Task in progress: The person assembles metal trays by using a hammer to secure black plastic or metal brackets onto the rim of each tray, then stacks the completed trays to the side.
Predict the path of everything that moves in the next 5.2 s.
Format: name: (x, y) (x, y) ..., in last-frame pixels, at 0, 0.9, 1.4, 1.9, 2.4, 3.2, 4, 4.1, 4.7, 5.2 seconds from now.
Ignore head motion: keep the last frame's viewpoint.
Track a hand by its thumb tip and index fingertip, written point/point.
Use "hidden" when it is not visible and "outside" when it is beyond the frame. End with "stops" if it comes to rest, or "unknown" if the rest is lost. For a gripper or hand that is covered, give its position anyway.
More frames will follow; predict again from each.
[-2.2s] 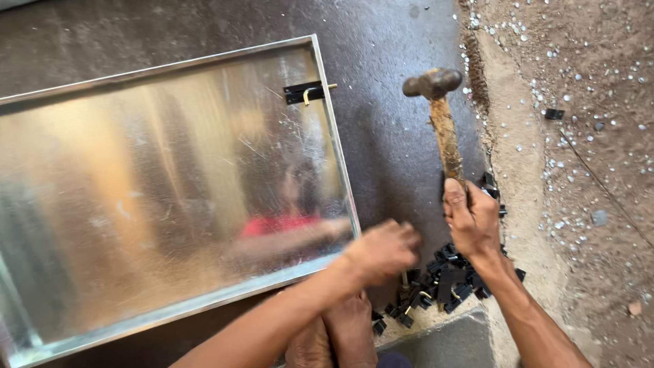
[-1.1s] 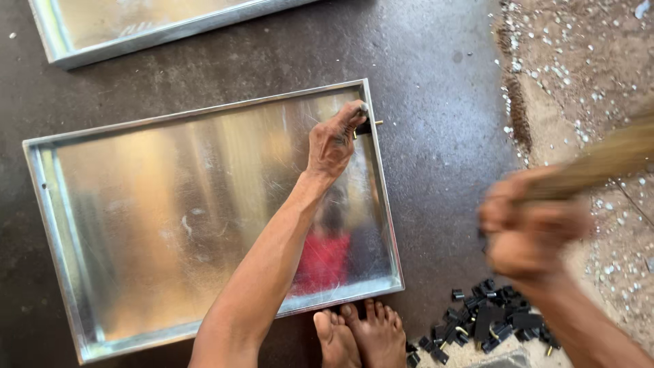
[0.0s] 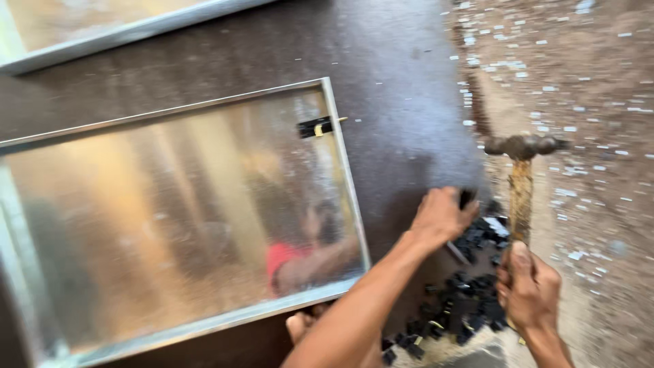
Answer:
wooden-handled hammer: (521, 199) (371, 146) (398, 182) (436, 247) (436, 247) (436, 247) (436, 247) (431, 237) (365, 192) (379, 187)
shiny metal tray: (179, 225) (179, 225) (179, 225) (179, 225) (187, 227) (166, 258) (193, 230) (193, 226) (180, 230) (185, 231)
black latch with brass bolt: (316, 127) (316, 127) (316, 127) (316, 127) (316, 127) (302, 132) (312, 127) (315, 126) (331, 122) (341, 126)
thick dark steel punch: (465, 199) (311, 100) (317, 109) (304, 120) (262, 326) outside (259, 329) (260, 323) hidden hidden
steel cylinder block: hidden hidden hidden (502, 180) (492, 154) (421, 167) hidden hidden hidden (456, 268)
left hand: (468, 203)/(461, 200) (308, 113)/(311, 96) (315, 114)/(316, 95) (329, 118)/(322, 110) (287, 322)/(278, 313) (259, 357)/(256, 352) (282, 319)/(272, 317) (280, 314)/(270, 314) (303, 125)/(279, 74) (306, 131)/(281, 83)
right hand: (517, 246)/(499, 267) (389, 184)/(400, 201) (405, 217)/(413, 234) (486, 167)/(487, 163) (479, 139)/(480, 142) (408, 154)/(412, 148) (428, 279)/(450, 258) (433, 286)/(456, 270) (382, 250)/(380, 258) (379, 235)/(380, 258)

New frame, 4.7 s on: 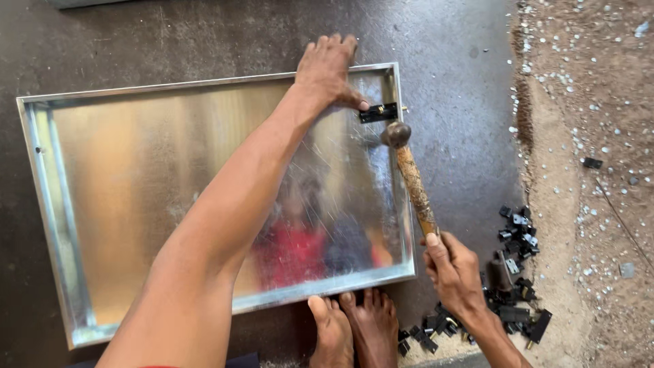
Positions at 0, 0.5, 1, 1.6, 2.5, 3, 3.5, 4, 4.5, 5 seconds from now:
wooden-handled hammer: (413, 184) (430, 180) (403, 178) (446, 154) (460, 212) (478, 213) (443, 232) stops
shiny metal tray: (220, 199) (224, 202) (222, 201) (225, 201) (229, 198) (268, 163) outside (131, 190) (178, 165) (178, 165)
black latch with brass bolt: (378, 112) (387, 118) (384, 120) (382, 116) (383, 103) (402, 82) (229, 165) (15, 267) stops
thick dark steel punch: hidden hidden hidden hidden hidden (313, 255) (308, 247) (303, 237) (297, 227) (345, 258)
left hand: (364, 108)/(350, 53) (365, 115)/(345, 63) (362, 117)/(345, 61) (361, 112)/(348, 40) (372, 96)/(358, 69) (329, 259)/(314, 248) unknown
right hand: (436, 240)/(426, 249) (435, 225)/(429, 249) (425, 226)/(420, 247) (450, 210)/(436, 227) (449, 265)/(443, 261) (348, 266)/(356, 244) (397, 241)/(405, 206) (266, 328)/(267, 317) (496, 278)/(503, 265) (501, 286)/(498, 273)

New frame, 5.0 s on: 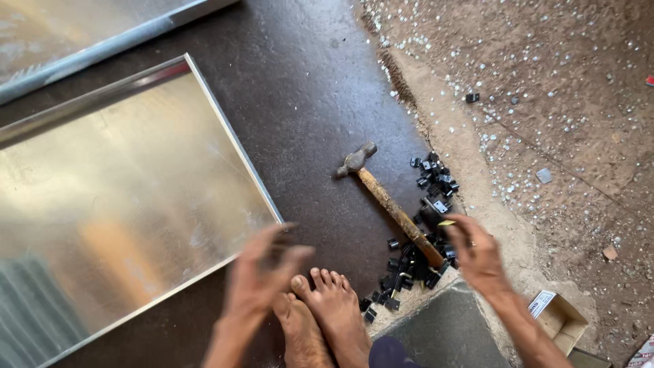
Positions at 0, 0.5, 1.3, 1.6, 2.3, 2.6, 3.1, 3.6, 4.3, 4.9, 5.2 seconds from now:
wooden-handled hammer: (392, 208) (392, 208) (392, 208) (392, 208) (392, 208) (392, 208) (367, 193) (293, 206) (449, 178) (466, 184) (451, 194)
shiny metal tray: (107, 210) (107, 210) (107, 210) (107, 210) (79, 228) (95, 224) stops
black latch with brass bolt: (448, 226) (207, 233) (225, 211) (231, 206) (244, 195) (246, 195) (248, 195) (255, 194) stops
left hand: (308, 255)/(295, 227) (200, 236)/(197, 208) (220, 220)/(216, 204) (222, 214)/(222, 205) (242, 204)/(234, 193) (244, 204)/(236, 194) (250, 207)/(238, 195) (248, 200)/(242, 202) (354, 231)/(367, 222) (417, 207)/(416, 204) (323, 212)/(324, 200)
right hand: (442, 231)/(439, 221) (416, 134)/(413, 129) (325, 172)/(325, 167) (264, 191)/(256, 186) (256, 200)/(268, 200) (284, 204)/(293, 192) (382, 234)/(388, 241) (318, 237)/(335, 250) (449, 227)/(445, 245) (471, 229)/(462, 246) (451, 244)/(442, 258)

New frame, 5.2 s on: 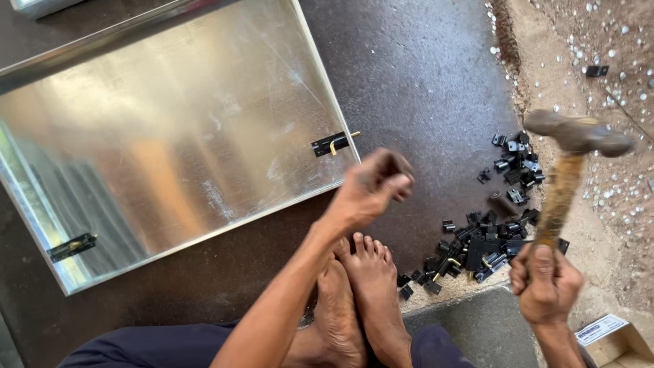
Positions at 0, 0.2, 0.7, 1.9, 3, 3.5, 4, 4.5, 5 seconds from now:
wooden-handled hammer: (561, 194) (487, 190) (427, 172) (549, 272) (428, 150) (428, 196) (460, 230) stops
shiny metal tray: (169, 138) (169, 138) (169, 138) (169, 138) (169, 138) (169, 138) (169, 138) (207, 122) (156, 142)
thin steel punch: (401, 176) (327, 111) (327, 124) (490, 222) stops
thick dark steel punch: hidden hidden (500, 205) (502, 191) (308, 121) (308, 126) (328, 142) (325, 150) (278, 206)
left hand: (403, 179)/(406, 166) (343, 135)/(338, 113) (332, 127)/(334, 115) (489, 188)/(499, 182) (319, 121)/(326, 103) (323, 128)/(324, 116) (347, 148)/(338, 129) (355, 194)/(334, 137) (310, 206)/(291, 187)
right hand: (541, 250)/(520, 260) (490, 244)/(477, 261) (458, 223)/(456, 245) (533, 311)/(516, 328) (447, 211)/(439, 213) (432, 236)/(437, 244) (540, 151)/(538, 138) (549, 132)/(548, 126) (423, 182)/(427, 179)

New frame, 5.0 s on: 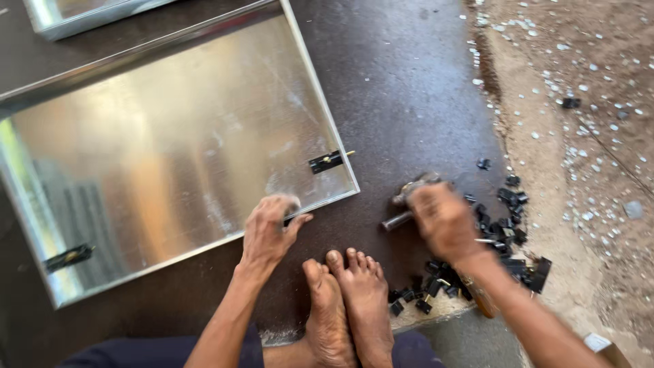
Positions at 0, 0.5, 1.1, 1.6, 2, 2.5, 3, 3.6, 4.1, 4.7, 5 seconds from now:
wooden-handled hammer: (450, 245) (450, 245) (447, 203) (376, 193) (392, 194) (403, 186) (466, 169) (365, 186) (366, 185) (411, 224) (395, 210)
shiny metal tray: (169, 153) (179, 148) (184, 147) (185, 149) (184, 155) (174, 158) (178, 156) (168, 147) (165, 144) (166, 154) (162, 149)
black latch with brass bolt: (68, 258) (58, 262) (81, 252) (88, 251) stops
black latch with brass bolt: (326, 162) (329, 135) (330, 140) (327, 140) (327, 140) (327, 140) (337, 139) (334, 134) (332, 133) (331, 140) (332, 142)
thick dark steel punch: (289, 214) (291, 199) (303, 200) (300, 187) (298, 177) (296, 164) (306, 119) (302, 104) (301, 106) hidden hidden
steel cylinder block: (399, 220) (389, 204) hidden hidden hidden hidden hidden hidden hidden hidden hidden
left hand: (316, 216)/(298, 198) (310, 198)/(297, 191) (313, 200)/(305, 196) (314, 197)/(306, 194) (316, 197)/(309, 194) (319, 163)/(307, 165) (312, 135)/(307, 129) (299, 128)/(303, 122) (296, 126)/(300, 122) (313, 131)/(300, 127) (326, 139)/(298, 121)
right hand: (420, 196)/(423, 193) (375, 211)/(386, 185) (451, 264)/(454, 259) (387, 240)/(395, 246) (393, 243)/(394, 249) (401, 241)/(402, 255) (418, 247)/(411, 240) (394, 231)/(397, 247) (392, 226)/(396, 251) (425, 261)/(432, 262) (404, 236)/(417, 216)

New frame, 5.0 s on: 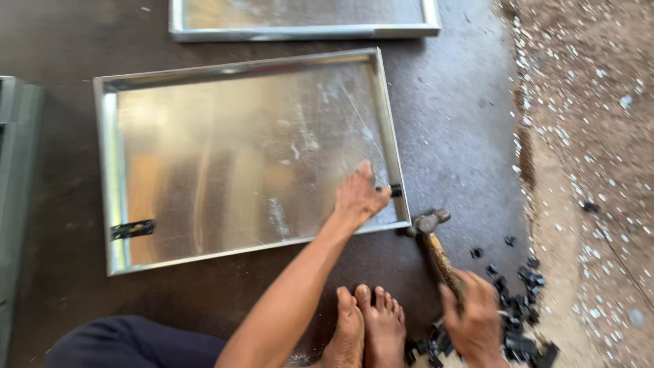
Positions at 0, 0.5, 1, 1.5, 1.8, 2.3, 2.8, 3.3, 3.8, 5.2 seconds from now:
wooden-handled hammer: (441, 261) (458, 299) stops
shiny metal tray: (250, 158) (246, 222) outside hidden hidden hidden hidden hidden hidden hidden
shiny metal tray: (304, 14) (304, 14) (304, 14) (304, 14) (304, 14) (304, 14) outside (258, 150) (262, 183) (262, 183)
black latch with brass bolt: (133, 229) (92, 258) hidden hidden hidden hidden hidden hidden hidden hidden
black latch with brass bolt: (391, 191) (380, 279) outside hidden hidden hidden hidden hidden hidden hidden
thick dark steel punch: hidden hidden hidden hidden hidden hidden (310, 18) (253, 238) (377, 151) (374, 148)
left hand: (389, 187)/(367, 167) (250, 294)/(256, 292) outside unknown
right hand: (442, 288)/(455, 272) (357, 332)/(358, 311) outside/(213, 353) outside (278, 247)/(284, 234) (408, 305)/(417, 285) (458, 338)/(474, 322) (486, 301)/(490, 288) (500, 128)/(513, 124) (483, 69)/(481, 68)

